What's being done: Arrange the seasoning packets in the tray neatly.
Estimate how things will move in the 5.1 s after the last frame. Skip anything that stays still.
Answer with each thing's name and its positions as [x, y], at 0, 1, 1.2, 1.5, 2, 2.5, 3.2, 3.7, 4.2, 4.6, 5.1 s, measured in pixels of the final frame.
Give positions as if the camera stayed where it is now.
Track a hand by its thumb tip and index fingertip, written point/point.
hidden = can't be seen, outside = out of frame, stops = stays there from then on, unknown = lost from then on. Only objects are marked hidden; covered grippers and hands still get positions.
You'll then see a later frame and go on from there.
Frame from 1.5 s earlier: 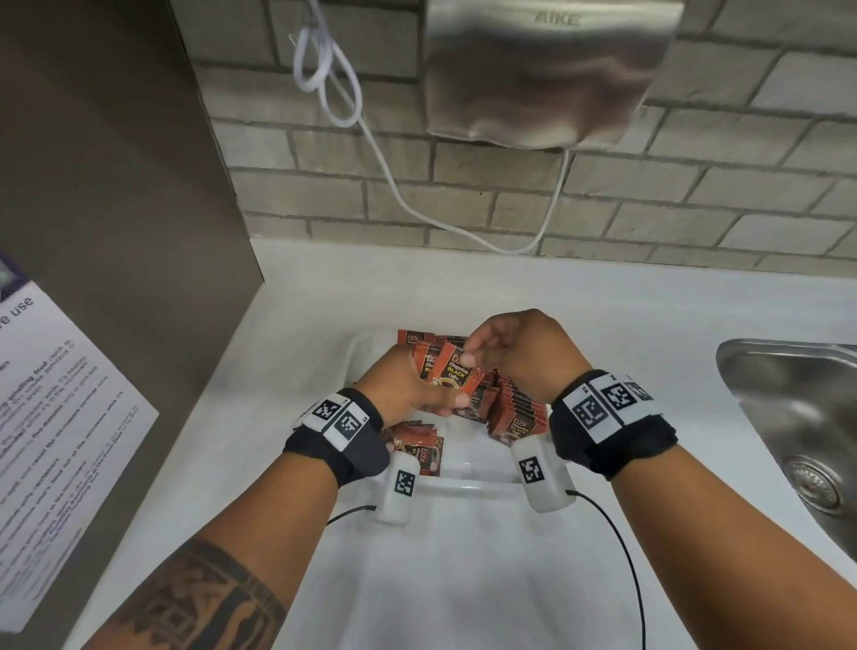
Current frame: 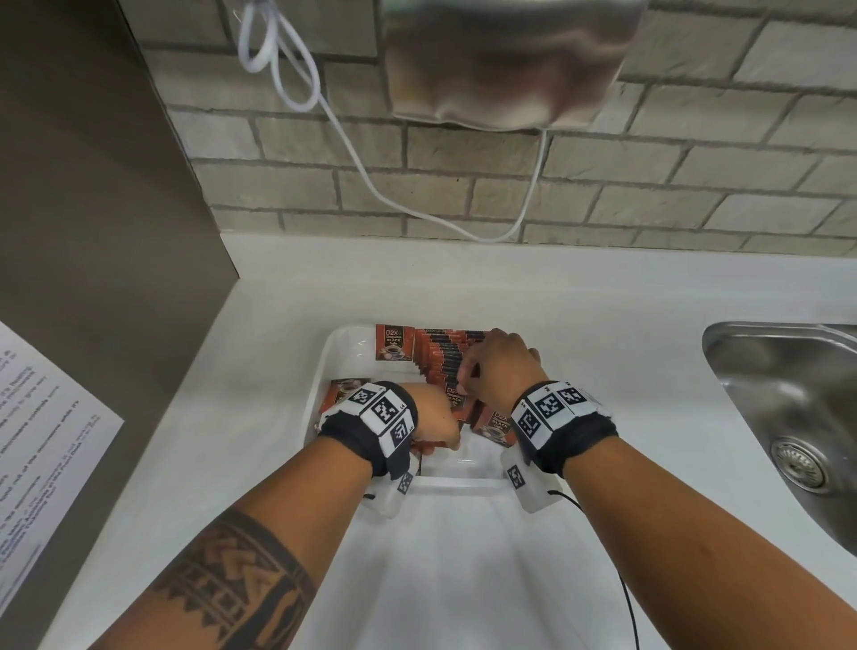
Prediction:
bunch of red-orange packets: hidden [415, 394] [450, 415] [453, 422] [438, 418] [409, 377] [448, 416] [450, 413] [436, 378] [410, 371] [450, 418]
left hand: [457, 442]/[438, 447] [443, 426]/[431, 424] [458, 449]/[444, 445] [462, 449]/[446, 450] [450, 439]/[454, 433] [428, 409]/[404, 415] [457, 439]/[441, 447] [454, 440]/[443, 441] [455, 410]/[462, 398] [444, 403]/[432, 389] [453, 438]/[435, 442]
right hand: [464, 379]/[460, 386] [471, 368]/[469, 372] [463, 376]/[464, 378] [463, 379]/[466, 379] [462, 388]/[458, 389] [472, 367]/[468, 367] [466, 391]/[465, 399] [469, 374]/[466, 375] [470, 378]/[467, 374] [465, 377]/[466, 372] [463, 391]/[458, 395]

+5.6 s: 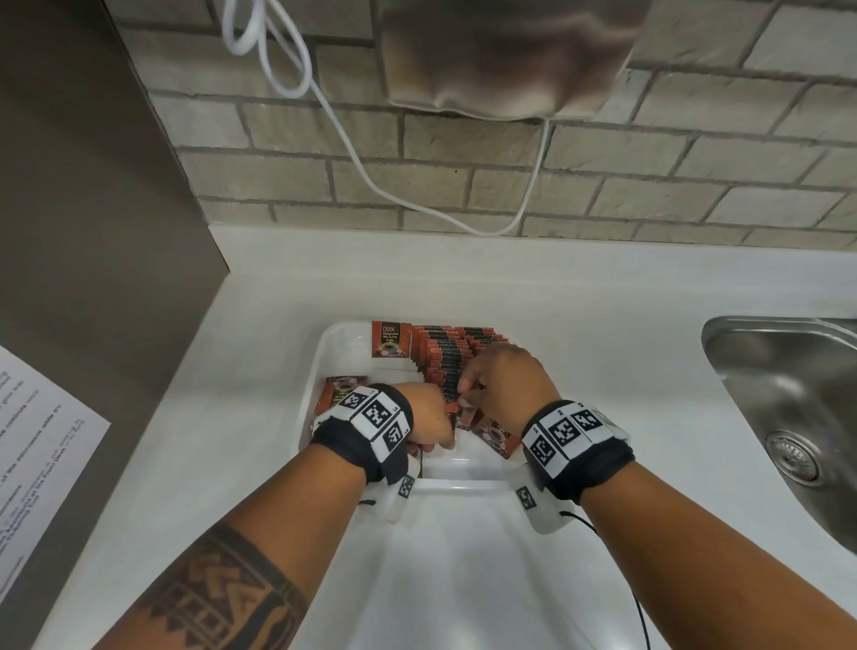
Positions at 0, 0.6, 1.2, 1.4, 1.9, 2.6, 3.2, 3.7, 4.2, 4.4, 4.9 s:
bunch of red-orange packets: [450, 422] [464, 426] [332, 364] [306, 370] [281, 368] [291, 370] [270, 360] [335, 373] [333, 375] stops
few red-orange packets: [340, 393] [340, 393] [340, 393] [340, 393] [338, 396] [344, 392] [350, 349] hidden hidden hidden hidden
small pile of red packets: [394, 456] [394, 456] [394, 456] [394, 456] [394, 456] [394, 456] [394, 456] [394, 456] [394, 456] [393, 454] [374, 452]
left hand: [452, 440]/[433, 443] [463, 447]/[454, 448] [347, 387]/[341, 377] [313, 363]/[313, 367] [292, 365]/[291, 361] [303, 367]/[304, 366] [264, 363]/[286, 336] [347, 357]/[358, 347] [335, 361]/[343, 350] stops
right hand: [462, 397]/[460, 394] [524, 382]/[516, 379] [423, 451]/[417, 459] [381, 425]/[373, 429] [339, 388]/[372, 382] [345, 400]/[363, 397] [351, 347]/[358, 342] [349, 380]/[362, 354] [441, 439]/[432, 415] [436, 448]/[447, 432] [408, 450]/[430, 427]

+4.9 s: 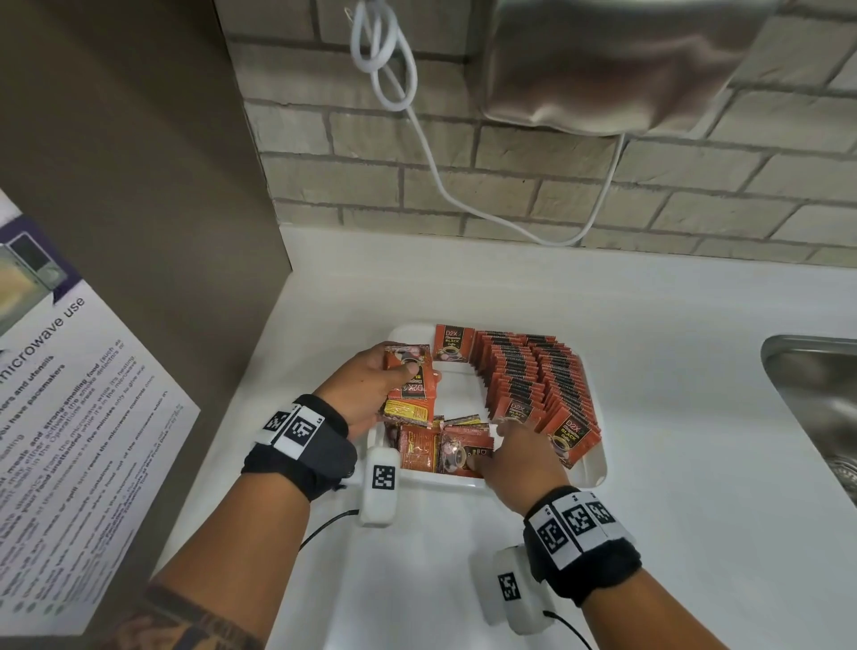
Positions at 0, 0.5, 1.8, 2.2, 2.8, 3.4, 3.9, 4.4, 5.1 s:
bunch of red-orange packets: [410, 381] [408, 386] [439, 362] [453, 360] [438, 345] [437, 343] [447, 350] [439, 336] [431, 320]
small pile of red packets: [463, 452] [455, 452] [463, 362] hidden hidden hidden hidden hidden hidden
red and black packet: hidden hidden hidden hidden [504, 343] [526, 346] [529, 341] [533, 336] [533, 345]
red and black packet: hidden hidden hidden hidden hidden hidden [459, 333] [489, 332] [489, 341]
orange and yellow packet: hidden hidden hidden hidden [445, 385] [437, 390] [436, 401] [436, 396] [434, 381]
left hand: [416, 366]/[425, 355] [416, 375]/[420, 363] [438, 340]/[452, 329] [467, 353]/[473, 327] [453, 354]/[451, 316] [456, 359]/[456, 325] [484, 360]/[471, 333] [470, 359]/[471, 341] [463, 335]/[464, 323]
right hand: [477, 452]/[496, 431] [467, 454]/[476, 439] [478, 370]/[485, 363] [485, 351]/[489, 348] [492, 340]/[510, 326] [519, 325]/[500, 311] [467, 409]/[470, 374] [492, 341]/[502, 323] [490, 360]/[497, 336]

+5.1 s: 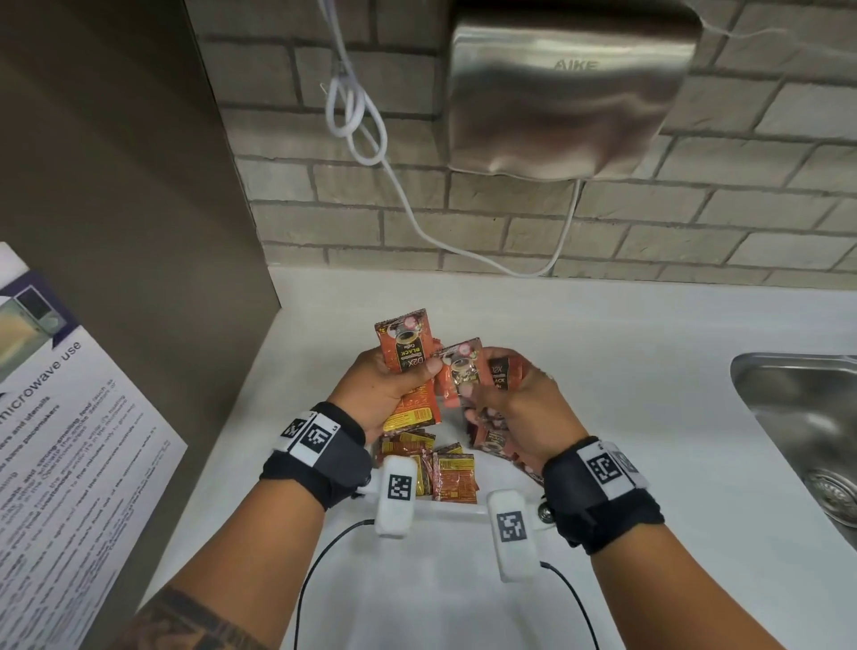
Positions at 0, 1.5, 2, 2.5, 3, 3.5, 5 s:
bunch of red-orange packets: [407, 351] [436, 380] [427, 363] [434, 361] [440, 362] [480, 354] [492, 384]
red and black packet: [502, 371] [474, 349] [475, 381] [498, 348] [508, 343] hidden hidden
orange and yellow packet: [411, 409] [410, 443] [410, 422] [416, 423] [411, 409] [415, 395] hidden
left hand: [437, 364]/[438, 352] [468, 414]/[459, 395] [457, 385]/[449, 372] [460, 371]/[458, 372] [445, 360]/[447, 354] [433, 335]/[443, 338] [499, 412]/[529, 336]
right hand: [461, 386]/[469, 363] [440, 372]/[440, 351] [448, 405]/[444, 381] [460, 365]/[466, 333] [487, 339]/[494, 308] [465, 365]/[463, 329] [467, 364]/[463, 349]

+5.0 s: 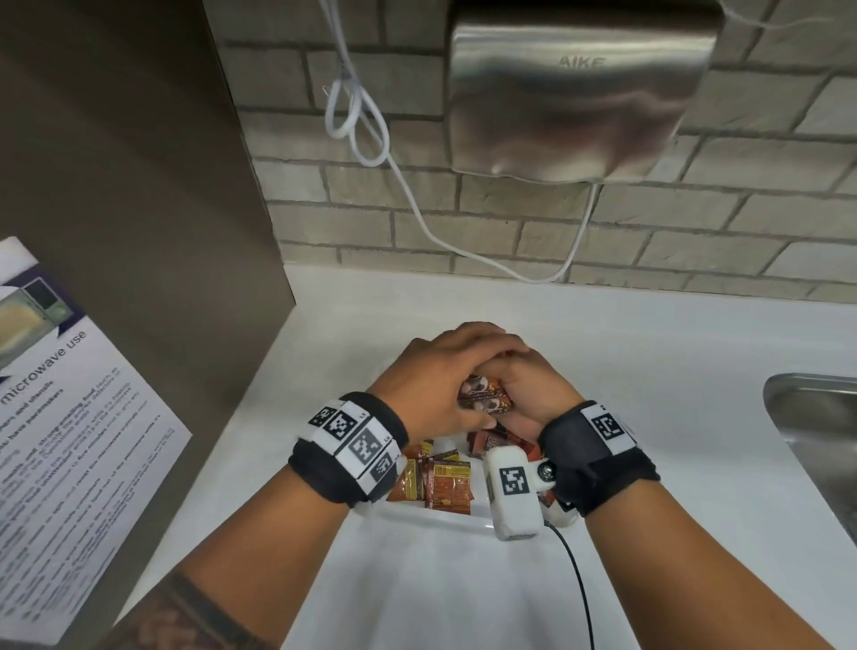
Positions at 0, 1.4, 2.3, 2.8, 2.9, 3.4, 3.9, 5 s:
bunch of red-orange packets: [483, 393] [416, 370] [409, 351] [394, 409] [407, 420] [417, 414] [411, 418] [394, 420]
red and black packet: hidden hidden [429, 351] [436, 372] [433, 374] [433, 373] [434, 373] hidden
left hand: [489, 422]/[524, 345] [433, 386]/[443, 341] [439, 376]/[432, 338] [416, 406]/[417, 401] [428, 409]/[429, 408] [438, 401]/[436, 412] [435, 407]/[434, 411] [422, 408]/[422, 408]
right hand: [460, 370]/[456, 355] [419, 365]/[428, 357] [437, 331]/[440, 326] [448, 360]/[442, 361] [448, 364]/[437, 368] [453, 368]/[440, 371] [445, 366]/[439, 360] [453, 349]/[446, 354]

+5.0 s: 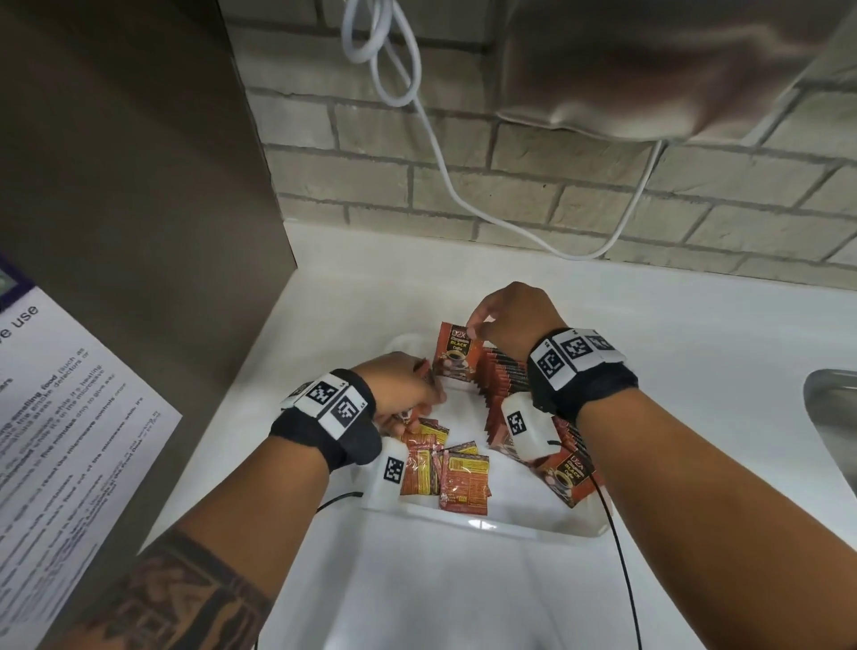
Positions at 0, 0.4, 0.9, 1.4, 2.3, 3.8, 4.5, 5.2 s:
bunch of red-orange packets: [408, 409] [431, 406] [425, 404] [439, 361] [431, 414] [412, 394] [425, 416] [436, 375]
left hand: [440, 398]/[439, 395] [459, 391]/[453, 395] [450, 395]/[451, 392] [472, 365]/[470, 353] [453, 400]/[450, 401] [433, 401]/[438, 397] [458, 398]/[454, 397] [466, 374]/[466, 368]
right hand: [477, 332]/[470, 338] [466, 350]/[467, 349] [481, 334]/[466, 343] [466, 346]/[469, 340] [471, 350]/[473, 349] [479, 325]/[473, 330] [471, 346]/[468, 347] [461, 356]/[458, 356]

